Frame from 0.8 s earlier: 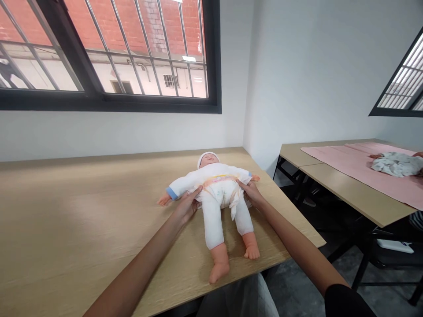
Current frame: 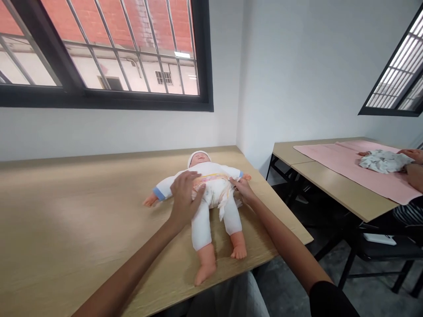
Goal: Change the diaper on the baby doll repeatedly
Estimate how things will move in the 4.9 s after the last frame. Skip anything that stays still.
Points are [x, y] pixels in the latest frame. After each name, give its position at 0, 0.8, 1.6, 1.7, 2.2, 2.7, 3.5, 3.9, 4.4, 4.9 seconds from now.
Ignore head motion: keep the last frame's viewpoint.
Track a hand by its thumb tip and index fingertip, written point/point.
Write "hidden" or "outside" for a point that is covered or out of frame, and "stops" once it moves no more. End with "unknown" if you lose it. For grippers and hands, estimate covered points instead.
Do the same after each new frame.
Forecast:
white diaper with orange trim: [213, 188] [205, 189] [200, 191] stops
left hand: [202, 185]/[202, 177] [227, 188]/[226, 181] [234, 196]/[228, 193] [235, 197]/[228, 191] [225, 185]/[224, 190] [224, 184]/[223, 188] [224, 185]/[224, 188] [226, 183]/[227, 186] [229, 186]/[228, 187] [225, 183]/[225, 187]
right hand: [229, 178]/[228, 181] [234, 190]/[235, 188] [235, 184]/[236, 187] [234, 184]/[234, 187] [230, 192]/[230, 185] [232, 188]/[232, 182] [236, 183]/[232, 179] stops

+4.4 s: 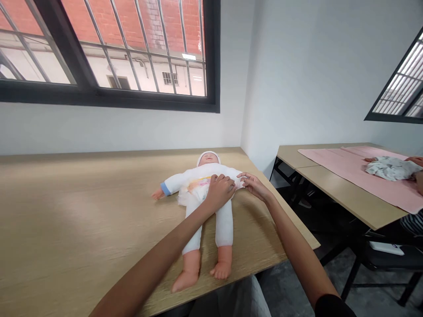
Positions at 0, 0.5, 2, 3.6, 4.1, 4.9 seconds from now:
left hand: [235, 187]/[234, 188] [231, 184]/[230, 188] [237, 191]/[234, 192] [244, 201]/[236, 189] [243, 202]/[244, 194] [245, 203]/[235, 187]
right hand: [242, 182]/[239, 178] [241, 185]/[238, 179] [243, 180]/[242, 175] [230, 169]/[233, 169] [215, 181]/[214, 177] [234, 175]/[234, 176]

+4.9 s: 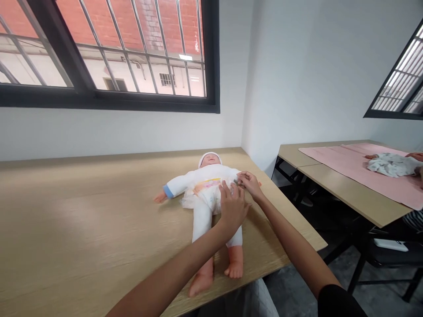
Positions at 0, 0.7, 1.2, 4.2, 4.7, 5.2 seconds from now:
left hand: [250, 203]/[239, 187] [249, 203]/[239, 190] [248, 202]/[239, 186] [178, 190]/[179, 190] [175, 192]/[183, 187] [194, 190]/[193, 184]

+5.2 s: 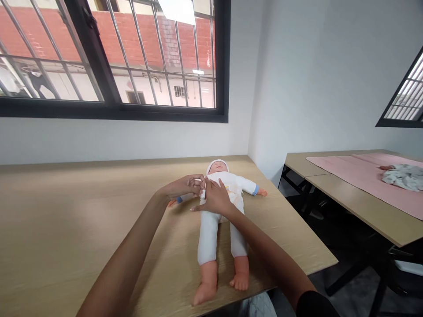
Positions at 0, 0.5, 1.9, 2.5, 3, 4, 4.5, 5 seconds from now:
left hand: [203, 195]/[203, 189] [213, 191]/[211, 187] [215, 191]/[217, 193] [219, 191]/[217, 187] [219, 192]/[216, 189] [219, 194]/[214, 190] [220, 194]/[217, 190] [219, 193]/[208, 191]
right hand: [192, 209]/[201, 178] [219, 201]/[219, 179] [219, 203]/[219, 186] [220, 201]/[220, 184] [236, 182]/[230, 182] [230, 191]/[230, 191] [231, 189]/[228, 186] [234, 186]/[236, 190]

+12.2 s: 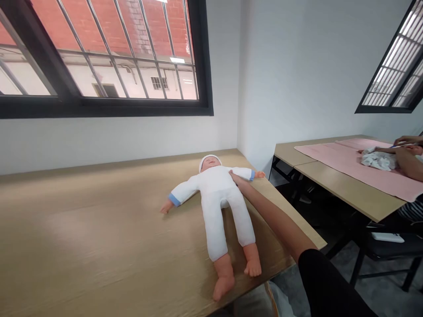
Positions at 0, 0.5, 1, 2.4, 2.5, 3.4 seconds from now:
baby doll in white suit: hidden [221, 191] [221, 191] [220, 193] [220, 193] [216, 173]
white diaper with orange trim: hidden hidden outside [277, 284] [287, 271] [268, 230]

